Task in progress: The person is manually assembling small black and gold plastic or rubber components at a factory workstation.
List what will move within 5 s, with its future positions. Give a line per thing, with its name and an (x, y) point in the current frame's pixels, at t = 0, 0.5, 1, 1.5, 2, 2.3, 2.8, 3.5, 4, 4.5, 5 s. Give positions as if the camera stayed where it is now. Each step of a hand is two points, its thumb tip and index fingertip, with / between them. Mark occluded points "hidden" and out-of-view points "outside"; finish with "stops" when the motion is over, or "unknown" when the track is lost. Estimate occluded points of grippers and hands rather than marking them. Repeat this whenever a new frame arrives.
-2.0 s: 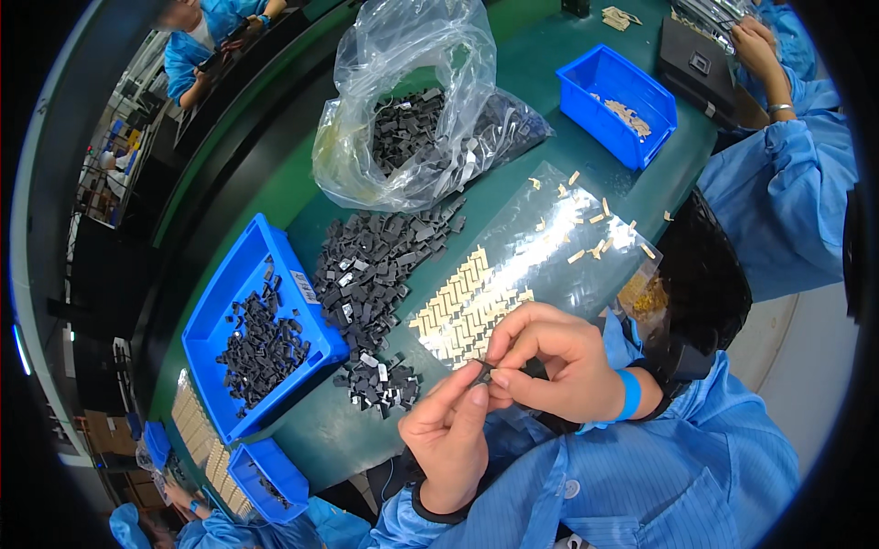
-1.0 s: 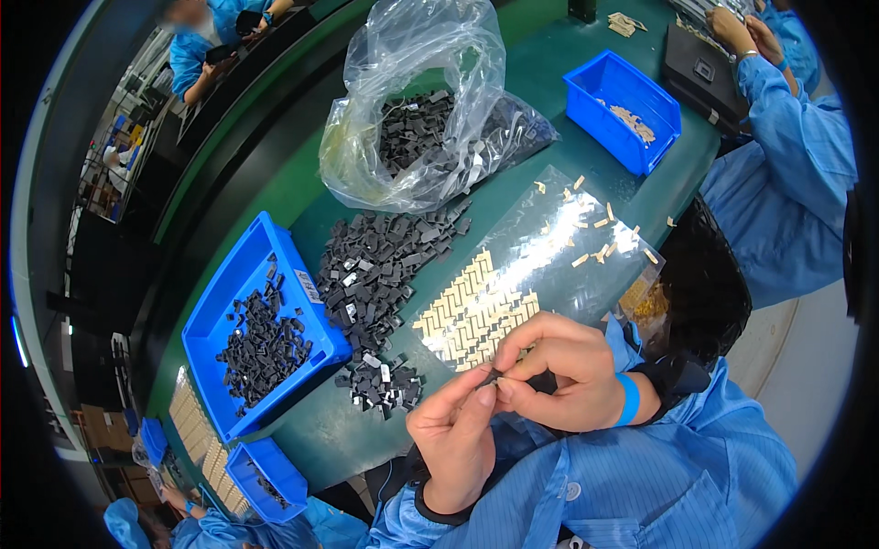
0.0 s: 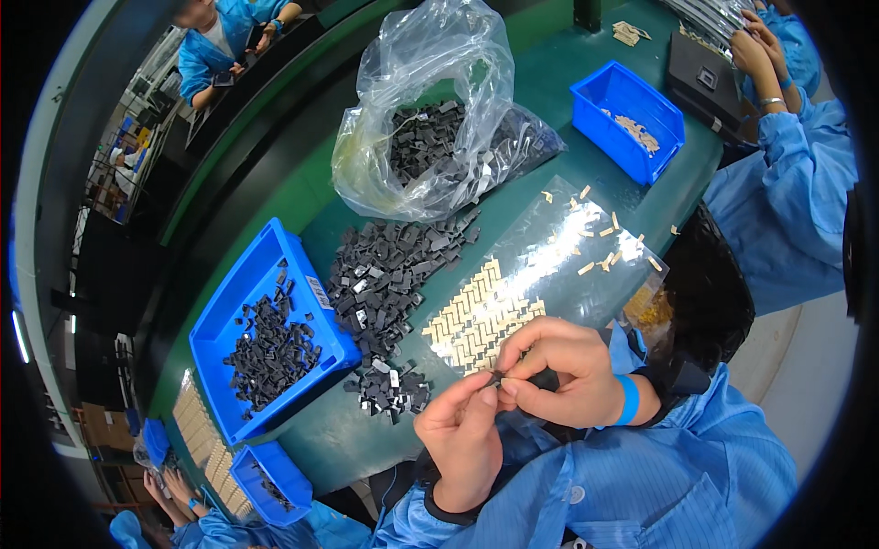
small black plastic piece: (496, 380) (490, 392) (503, 396) (523, 400) (541, 403) (490, 467) hidden hidden hidden hidden hidden
left hand: (485, 398)/(484, 375) (494, 405)/(481, 377) (490, 421)/(485, 390) (516, 419)/(508, 383) (525, 425)/(540, 399) (467, 470)/(481, 455) (415, 466)/(398, 429) (513, 418)/(523, 399) (508, 415)/(521, 399) (508, 417)/(522, 405) (517, 433)/(516, 409)
right hand: (508, 391)/(515, 384) (510, 403)/(512, 382) (519, 403)/(520, 405) (511, 408)/(530, 413) (537, 434)/(550, 397) (552, 444)/(572, 401) (545, 405)/(550, 395) (526, 406)/(522, 392) (522, 405)/(521, 392) (530, 362)/(529, 350) (529, 429)/(530, 421)

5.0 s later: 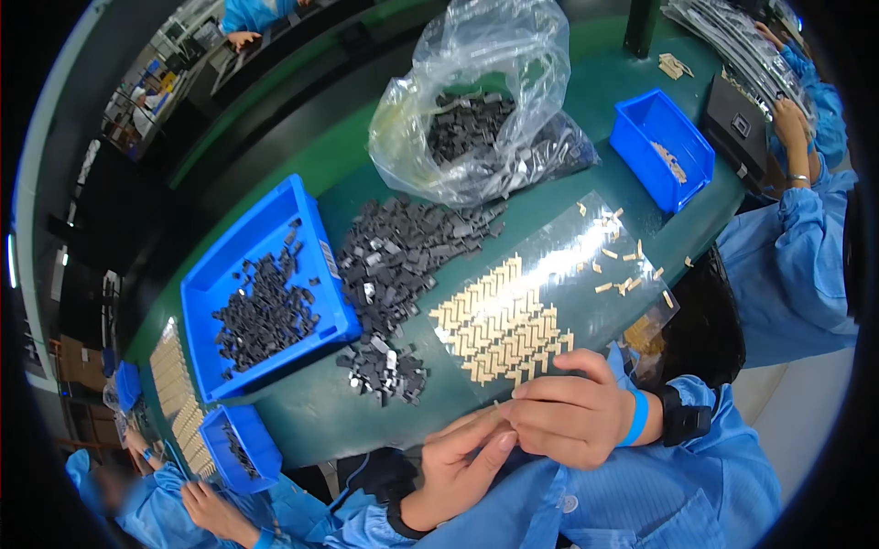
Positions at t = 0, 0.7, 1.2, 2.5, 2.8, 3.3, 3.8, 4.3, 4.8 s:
small gold adhesive strip: (497, 405) hidden hidden (525, 390) (517, 392) (510, 382) (501, 389) hidden hidden
left hand: (512, 438)/(516, 413) (504, 415)/(517, 403) (502, 419)/(508, 409) (520, 410)/(537, 394) (510, 407)/(513, 382) (500, 396)/(507, 386) (483, 396)/(508, 388) (501, 436)/(518, 432) (488, 446)/(509, 442)
right hand: (529, 434)/(532, 427) (526, 409)/(528, 401) (524, 423)/(528, 405) (542, 405)/(537, 387) (534, 405)/(534, 395) (525, 398)/(520, 388) (562, 371)/(564, 368) (593, 323)/(593, 313) (579, 335)/(580, 326)

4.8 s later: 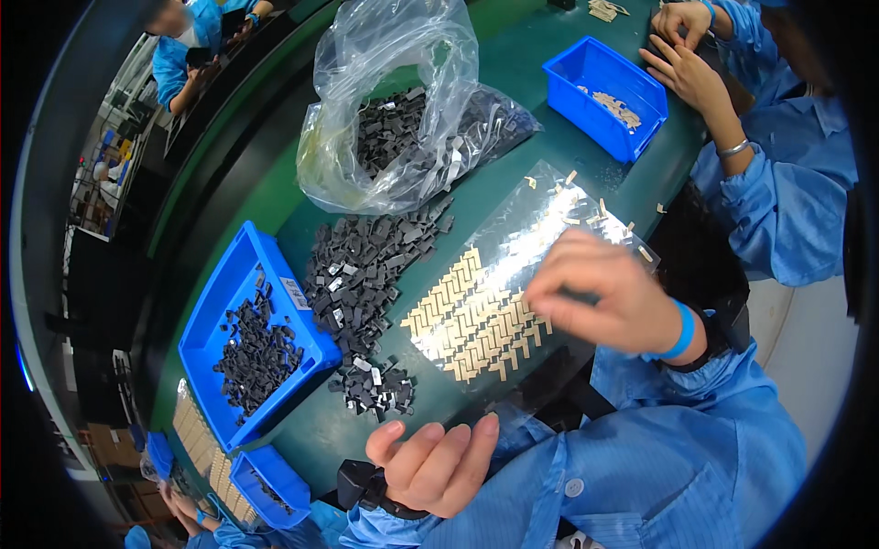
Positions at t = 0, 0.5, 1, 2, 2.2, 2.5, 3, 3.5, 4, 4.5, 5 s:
thin black plastic piece: hidden hidden (515, 307) (510, 328) (492, 349) (487, 379) (504, 390) (490, 369) stops
small black plastic piece: hidden hidden hidden hidden (386, 388) (479, 385) (496, 399) (481, 381) stops
left hand: (478, 440)/(496, 434) (496, 440)/(510, 432) (385, 399)/(365, 382) (353, 387)/(341, 377) (375, 403)/(376, 384) (464, 396)/(468, 370) (484, 421)/(487, 391) (479, 403)/(469, 374) (489, 399)/(467, 377) (492, 401)/(470, 379) (479, 397)/(467, 379)
right hand: (543, 314)/(542, 305) (518, 412)/(518, 403) (536, 315)/(540, 310) (530, 335)/(534, 329) (509, 360)/(512, 351) (489, 404)/(491, 369) (512, 407)/(499, 376) (504, 386)/(504, 367) (500, 379)/(502, 373) (499, 385)/(504, 376) (494, 385)/(497, 372)

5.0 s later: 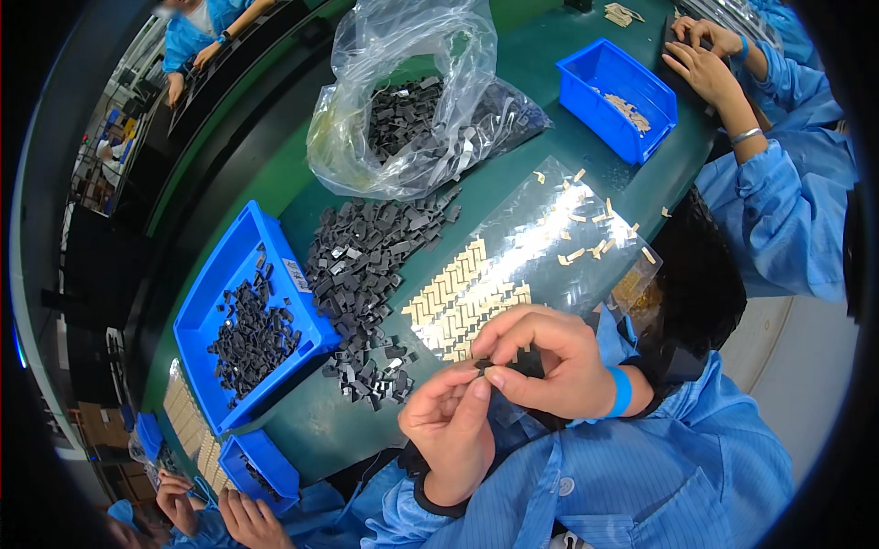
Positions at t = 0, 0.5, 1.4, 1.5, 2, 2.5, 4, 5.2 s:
thin black plastic piece: (485, 364) (485, 382) hidden hidden hidden hidden hidden hidden
small gold adhesive strip: hidden hidden hidden hidden hidden hidden (514, 384) (509, 360)
left hand: (477, 389)/(466, 370) (496, 400)/(471, 356) (495, 410)/(499, 391) (425, 410)/(425, 392) (372, 411)/(368, 407) (510, 402)/(511, 371) (499, 394)/(522, 388) (503, 380)/(519, 366)
right hand: (494, 378)/(497, 364) (500, 389)/(500, 383) (529, 412)/(549, 381) (532, 390)/(560, 366) (548, 362)/(556, 351) (521, 378)/(518, 366) (531, 395)/(528, 379) (544, 361)/(542, 336)

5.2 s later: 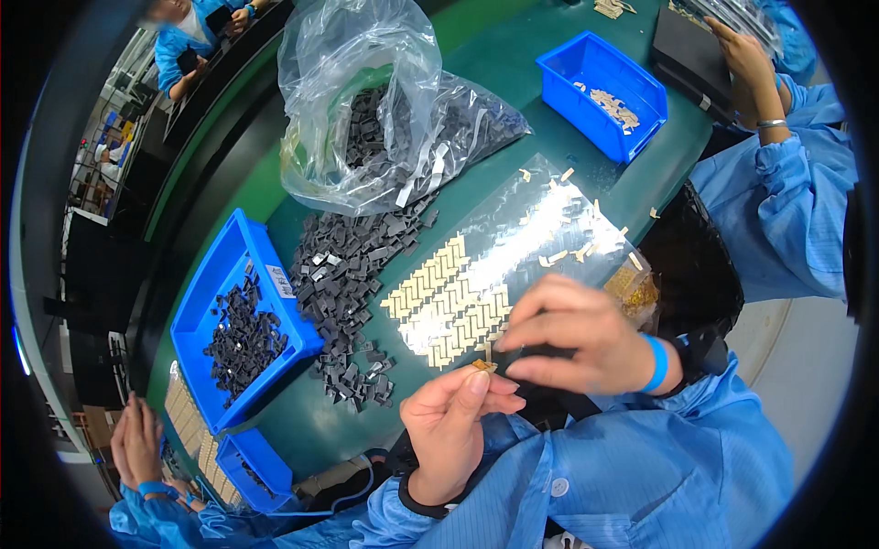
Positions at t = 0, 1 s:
left hand: (477, 385)/(494, 371) (458, 379)/(460, 363)
right hand: (518, 368)/(515, 342) (497, 371)/(490, 367)

